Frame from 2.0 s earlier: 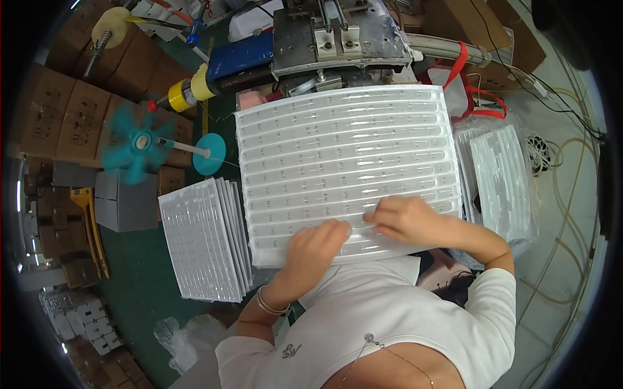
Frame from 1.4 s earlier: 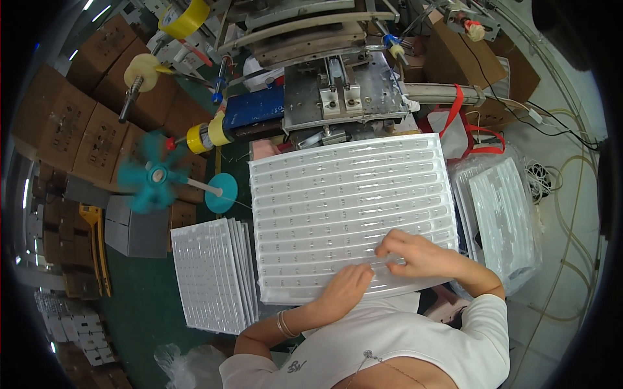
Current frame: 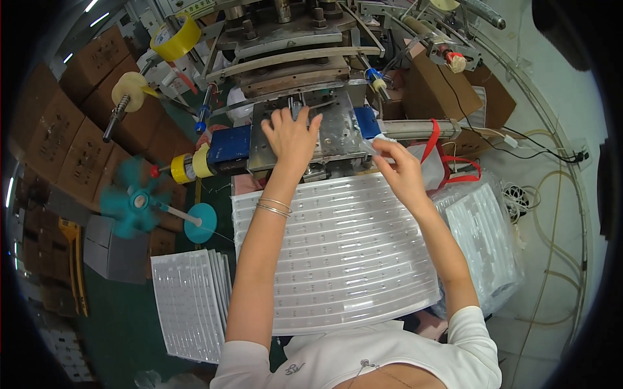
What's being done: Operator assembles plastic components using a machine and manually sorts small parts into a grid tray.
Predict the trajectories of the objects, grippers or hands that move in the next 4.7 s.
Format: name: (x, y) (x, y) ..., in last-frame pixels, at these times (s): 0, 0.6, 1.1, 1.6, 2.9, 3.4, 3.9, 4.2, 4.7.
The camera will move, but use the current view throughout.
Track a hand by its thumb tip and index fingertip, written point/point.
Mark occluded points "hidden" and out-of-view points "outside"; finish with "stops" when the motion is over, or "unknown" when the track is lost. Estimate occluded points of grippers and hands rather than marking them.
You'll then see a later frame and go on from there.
small clear plastic part: hidden (291, 258) (275, 280) (295, 278) hidden hidden hidden hidden hidden
small clear plastic part: (371, 147) (330, 124) (328, 124) (325, 124) (325, 124) (313, 117) (302, 111) (316, 173) (339, 280)
small clear plastic part: hidden hidden hidden hidden (363, 258) (368, 184) (372, 140) (339, 115) (324, 108)
left hand: (315, 122)/(302, 108) (305, 262)/(298, 248) (254, 272)/(281, 269) (278, 270)/(294, 259) (286, 252)/(293, 239) (295, 224)/(296, 205) (326, 126)/(312, 110) (335, 141)/(328, 128) (343, 281)/(336, 267)
right hand: (374, 161)/(373, 145) (339, 130)/(342, 111) (382, 298)/(369, 293) (387, 305)/(374, 301) (364, 265)/(362, 255) (371, 192)/(368, 180) (377, 150)/(377, 137) (341, 121)/(343, 109) (365, 157)/(371, 138)

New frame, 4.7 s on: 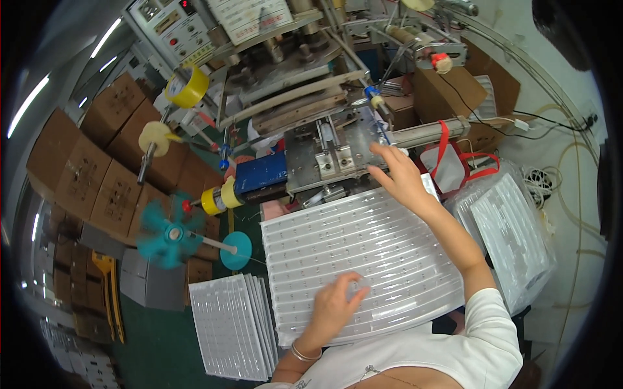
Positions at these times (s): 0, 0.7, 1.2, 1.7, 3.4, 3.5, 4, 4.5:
small clear plastic part: hidden hidden (412, 231) (396, 174) hidden hidden (301, 139) (320, 135)
small clear plastic part: hidden hidden hidden hidden hidden (447, 217) (398, 173) (354, 137)
left hand: (365, 290)/(357, 277) (377, 317)/(382, 306) (344, 277)/(344, 261) (340, 190)/(328, 169) (391, 315)/(398, 302) (388, 306)/(394, 285) (322, 225)/(314, 207) (339, 153)/(329, 141)
right hand: (372, 171)/(375, 152) (424, 305)/(417, 301) (410, 239)/(410, 231) (401, 185)/(398, 172) (439, 286)/(433, 282) (443, 228)/(442, 218) (405, 183)/(398, 171) (358, 144)/(355, 130)

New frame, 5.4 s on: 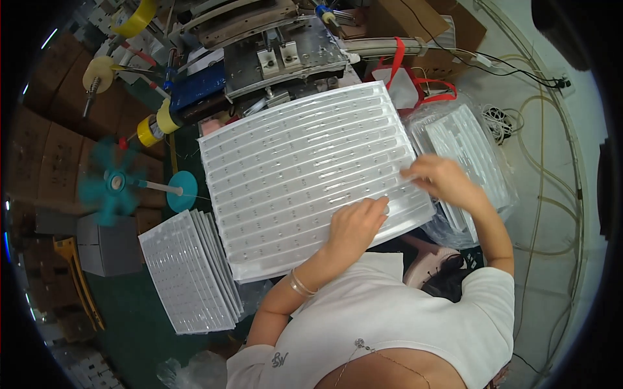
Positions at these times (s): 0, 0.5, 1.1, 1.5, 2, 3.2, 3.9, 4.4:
small clear plastic part: hidden hidden (245, 40) (270, 35) hidden (185, 193) hidden hidden
small clear plastic part: hidden hidden (324, 68) (293, 30) hidden hidden hidden hidden
left hand: (383, 217)/(380, 207) (370, 213)/(373, 197) (265, 93)/(257, 75) (289, 54)/(280, 43) (344, 170)/(334, 149) (201, 188)/(173, 171) (175, 113)/(144, 107) (166, 90)/(139, 85)
right hand: (417, 181)/(406, 172) (418, 158)/(417, 148) (331, 78)/(325, 62) (293, 37)/(297, 26) (303, 25)/(304, 11) (392, 85)/(391, 78) (427, 102)/(419, 105) (445, 116)/(439, 113)

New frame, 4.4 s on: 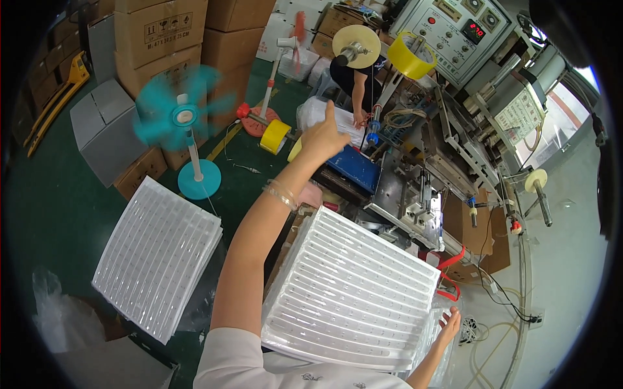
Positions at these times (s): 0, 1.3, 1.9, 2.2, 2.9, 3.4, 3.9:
small clear plastic part: hidden (390, 279) hidden hidden (322, 328) (256, 339) hidden
left hand: (344, 143)/(325, 104) (380, 284)/(387, 267) (395, 357)/(403, 351) (387, 354)/(400, 348) (321, 325)/(329, 310) (252, 333)/(252, 321) (262, 326)/(266, 313)
right hand: (457, 311)/(452, 307) (434, 317)/(428, 313) (438, 348)/(439, 342) (430, 345)/(431, 339) (427, 348)/(429, 342) (407, 338)/(407, 329) (340, 351)/(343, 341)

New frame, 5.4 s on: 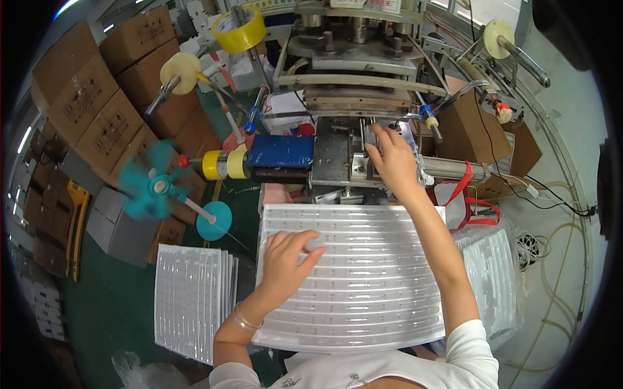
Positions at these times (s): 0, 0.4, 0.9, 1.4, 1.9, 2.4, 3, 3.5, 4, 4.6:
small clear plastic part: hidden (230, 295) (240, 309) (256, 299) (274, 288) (292, 276) hidden hidden hidden hidden
small clear plastic part: (371, 135) hidden hidden hidden hidden (302, 253) (274, 300) hidden hidden hidden
small clear plastic part: hidden hidden hidden (371, 254) (398, 154) (370, 137) hidden hidden (350, 128) (298, 270)
small clear plastic part: hidden hidden hidden hidden hidden hidden hidden (392, 230) (398, 158) (368, 131)
left hand: (319, 250)/(317, 235) (218, 294)/(228, 289) (229, 306)/(234, 297) (290, 262)/(294, 251) (374, 155)/(366, 138) (288, 251)/(302, 238) (263, 286)/(269, 275) (305, 244)/(307, 226) (345, 156)/(352, 138) (297, 277)/(299, 258)
right hand: (373, 148)/(378, 132) (378, 275)/(375, 261) (316, 342)/(295, 334) (372, 264)/(369, 245) (397, 164)/(401, 152) (385, 169)/(395, 146) (328, 340)/(317, 334) (386, 236)/(386, 226) (394, 168)/(395, 153) (375, 145)/(381, 131)

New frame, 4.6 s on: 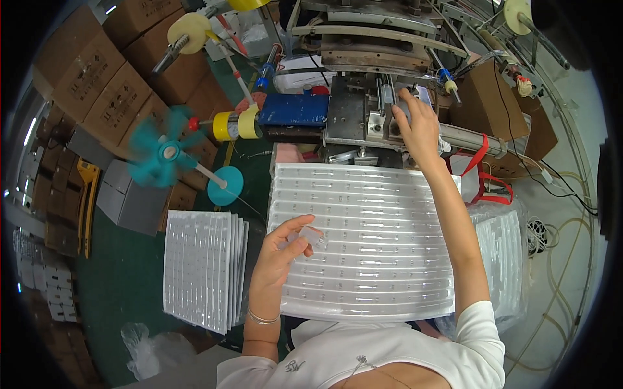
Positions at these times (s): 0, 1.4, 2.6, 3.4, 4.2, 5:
small clear plastic part: (386, 94) (386, 94) (386, 94) (344, 185) hidden hidden
small clear plastic part: hidden (385, 292) (417, 265) (390, 98) hidden (357, 92)
left hand: (309, 242)/(311, 222) (316, 310)/(325, 298) (346, 280)/(346, 249) (347, 195)/(347, 177) (303, 271)/(308, 261) (356, 170)/(350, 150)
right hand: (394, 109)/(400, 95) (389, 291)/(393, 282) (416, 269)/(419, 255) (385, 109)/(391, 95) (373, 315)/(363, 311) (425, 184)/(422, 172)

